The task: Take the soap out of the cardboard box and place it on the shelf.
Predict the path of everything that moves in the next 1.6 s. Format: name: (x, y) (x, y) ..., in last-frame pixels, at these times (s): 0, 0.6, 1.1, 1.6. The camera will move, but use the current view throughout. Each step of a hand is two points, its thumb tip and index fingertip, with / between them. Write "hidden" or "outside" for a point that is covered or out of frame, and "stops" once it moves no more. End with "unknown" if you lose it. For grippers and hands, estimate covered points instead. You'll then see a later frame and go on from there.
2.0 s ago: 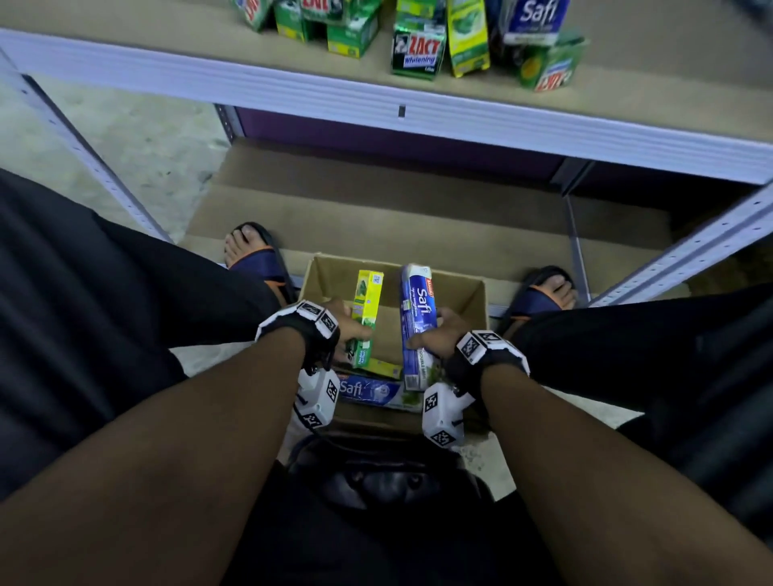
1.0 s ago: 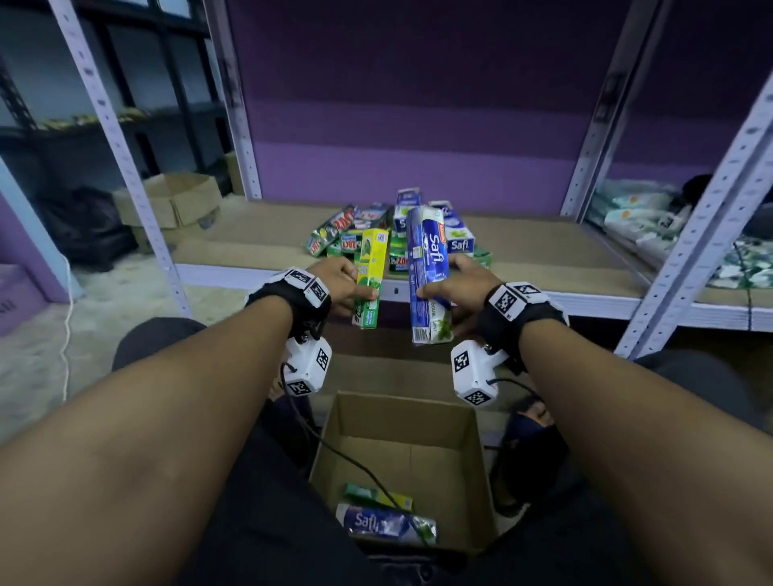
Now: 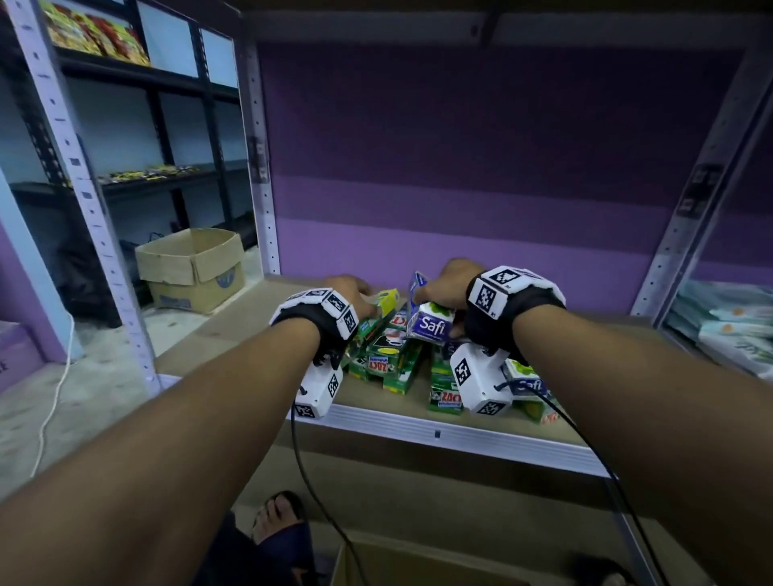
left hand: (380, 310)/(367, 291) (393, 315)/(383, 305) (391, 317)/(383, 308) (419, 343)/(416, 326)
right hand: (409, 300)/(431, 304) (403, 301)/(422, 309) (443, 305)/(429, 305) (480, 350)/(465, 337)

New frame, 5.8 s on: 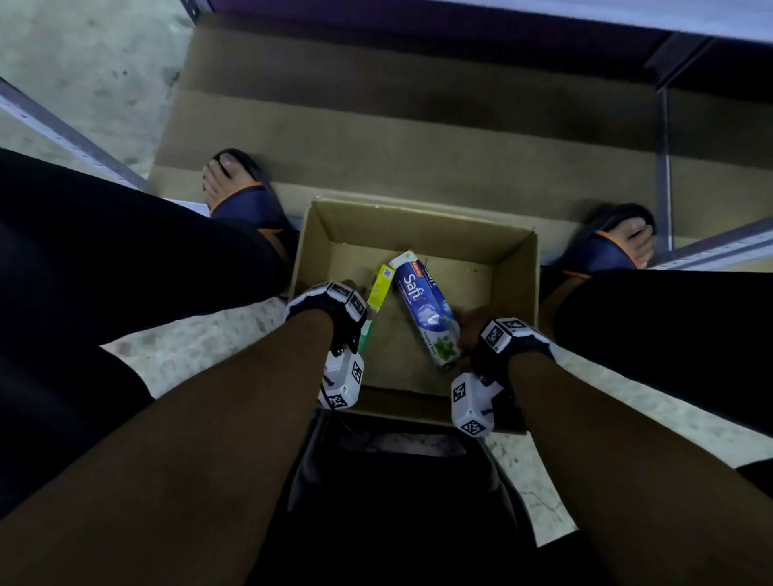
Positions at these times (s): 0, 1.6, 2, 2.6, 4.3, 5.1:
yellow-green toothpaste box: hidden (371, 305) (373, 282) (368, 223) outside outside
blue Safi box: hidden (438, 296) (448, 273) (475, 224) outside outside

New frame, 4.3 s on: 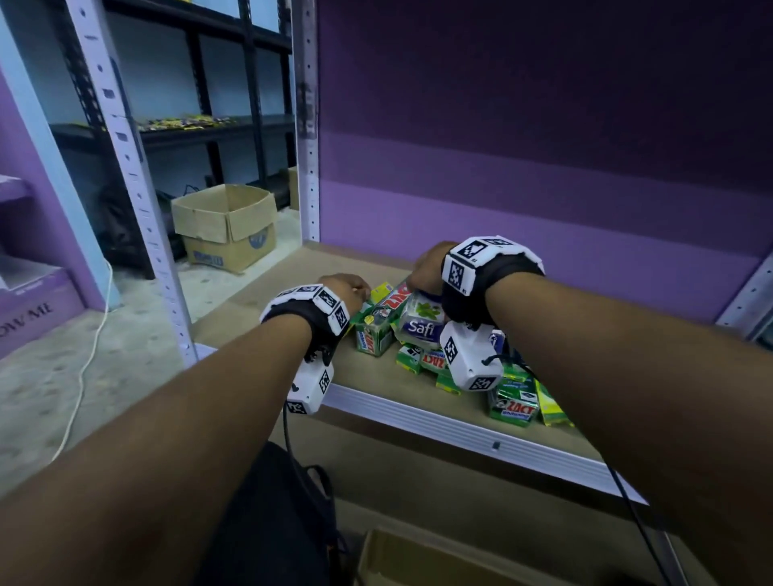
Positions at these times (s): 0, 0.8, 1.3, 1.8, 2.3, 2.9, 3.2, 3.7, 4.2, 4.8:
yellow-green toothpaste box: (372, 300) (374, 309) (376, 316) stops
blue Safi box: (601, 370) (601, 370) (601, 370) (605, 360) (623, 360) (697, 377) (716, 380) (709, 342) (600, 271) (494, 295)
blue Safi box: (531, 323) (531, 323) (531, 323) (531, 323) (531, 323) (540, 319) (544, 324) (540, 283) (463, 261) (420, 284)
left hand: (364, 284)/(366, 287) (413, 266)/(408, 271) (553, 291)/(547, 292) (564, 319)/(564, 319) (563, 321)/(551, 309) (577, 333)/(536, 298) (565, 329)/(545, 296) (557, 278)/(544, 255) (470, 249)/(464, 233) (420, 281)/(418, 267)
right hand: (422, 275)/(427, 272) (481, 264)/(484, 262) (605, 300)/(587, 308) (580, 341)/(587, 329) (585, 344)/(592, 324) (640, 353)/(644, 329) (643, 353)/(646, 328) (632, 318)/(622, 294) (538, 254)/(528, 241) (441, 272)/(443, 269)

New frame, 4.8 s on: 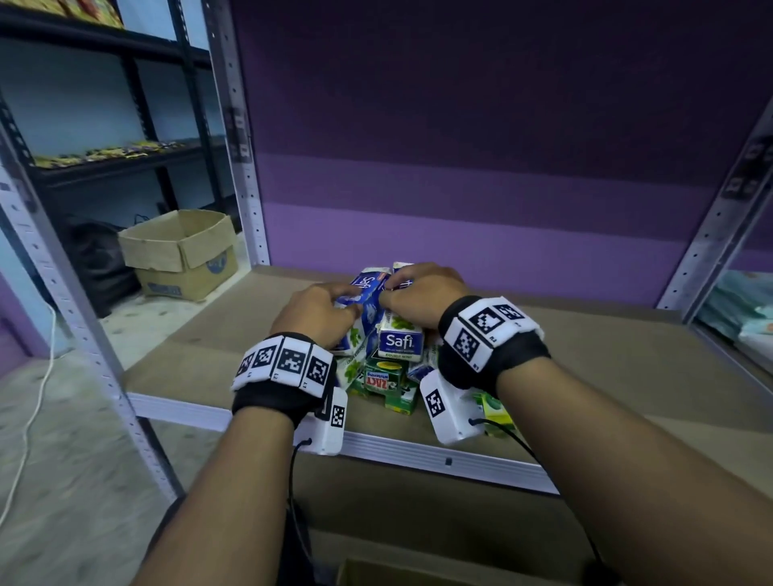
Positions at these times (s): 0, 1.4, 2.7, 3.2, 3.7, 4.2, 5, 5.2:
blue Safi box: (400, 324) (383, 336) stops
blue Safi box: (362, 304) (350, 317) stops
green-yellow Darlie box: (495, 413) (504, 379) (570, 373) (539, 344) (400, 295) (328, 295) (316, 319) (316, 319)
green-yellow Darlie box: (482, 363) (482, 363) (509, 344) (447, 281) (339, 278) (308, 307) (307, 302) hidden
left hand: (360, 302)/(359, 287) (464, 344)/(459, 327) (502, 359)/(487, 341) (439, 285)/(426, 275) (331, 284)/(331, 277) (303, 309)/(308, 301) (307, 299)/(310, 306) (320, 285)/(317, 293)
right hand: (377, 292)/(381, 288) (498, 381)/(502, 341) (552, 362)/(553, 340) (529, 329)/(525, 312) (404, 281)/(399, 270) (341, 283)/(338, 275) (352, 280)/(362, 285) (400, 280)/(406, 285)

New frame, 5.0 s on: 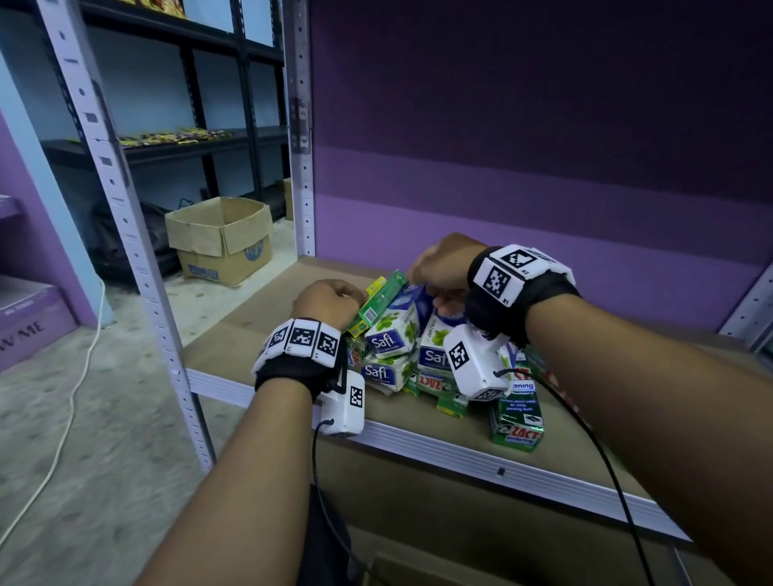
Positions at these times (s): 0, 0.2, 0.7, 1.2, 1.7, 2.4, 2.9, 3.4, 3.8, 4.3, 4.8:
blue Safi box: (608, 351) (608, 351) (510, 354) (517, 325) (439, 303) (442, 300) (431, 298) stops
green Zact box: (517, 413) (517, 413) (517, 413) (517, 413) (517, 413) (517, 413) (529, 402) (522, 404) (544, 417) (559, 428) (557, 429)
green Zact box: (614, 423) (614, 423) (614, 423) (614, 423) (614, 423) (614, 423) (614, 423) (609, 406) (650, 392) (683, 375) (676, 380)
left hand: (362, 292)/(364, 300) (378, 280)/(372, 287) (452, 311)/(441, 303) (425, 295)/(420, 285) (392, 293)/(392, 294) (453, 264)/(446, 268) (547, 353)/(546, 343) (555, 396)/(548, 380) (565, 400)/(561, 395) (523, 389)/(550, 377) (517, 412)/(536, 362)
right hand: (412, 277)/(419, 284) (462, 281)/(466, 287) (478, 326)/(507, 306) (491, 304)/(498, 293) (429, 276)/(434, 262) (508, 278)/(506, 284) (606, 366)/(600, 360) (598, 422)/(596, 382) (660, 370)/(631, 359) (691, 402)/(696, 350) (703, 404)/(715, 366)

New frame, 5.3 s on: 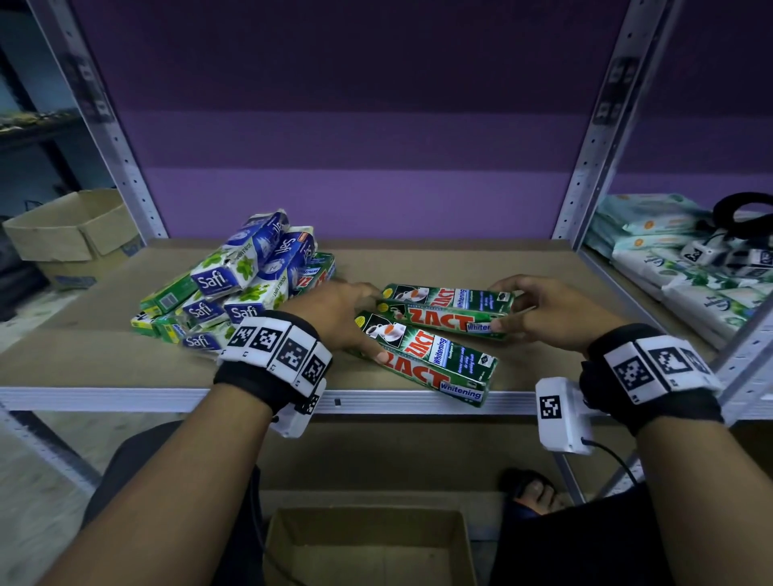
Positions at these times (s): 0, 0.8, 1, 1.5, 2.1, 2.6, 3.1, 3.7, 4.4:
blue Safi box: (239, 255) (239, 255) (239, 255) (239, 255) (239, 255) (239, 255) (239, 255) (239, 255) (224, 251)
blue Safi box: (272, 275) (272, 275) (272, 275) (272, 275) (272, 275) (272, 275) (272, 275) (272, 275) (249, 278)
green Zact box: (428, 358) (432, 358) (433, 355) (445, 342) (455, 302) (456, 294) (429, 294) stops
green Zact box: (448, 309) (436, 321) (434, 318) (443, 309) (453, 275) (454, 267) (407, 267) stops
left hand: (385, 357)/(386, 299) (397, 358)/(394, 306) (400, 356)/(397, 304) (411, 344)/(403, 323) (415, 300)/(410, 287) (428, 300)/(420, 276) (403, 273)/(399, 258) (246, 238)/(241, 225) (214, 255)/(224, 236)
right hand: (491, 325)/(486, 295) (449, 371)/(458, 334) (451, 373)/(447, 335) (484, 339)/(460, 310) (487, 308)/(468, 281) (488, 307)/(468, 282) (477, 284)/(458, 260) (343, 254)/(336, 241) (254, 271)/(282, 279)

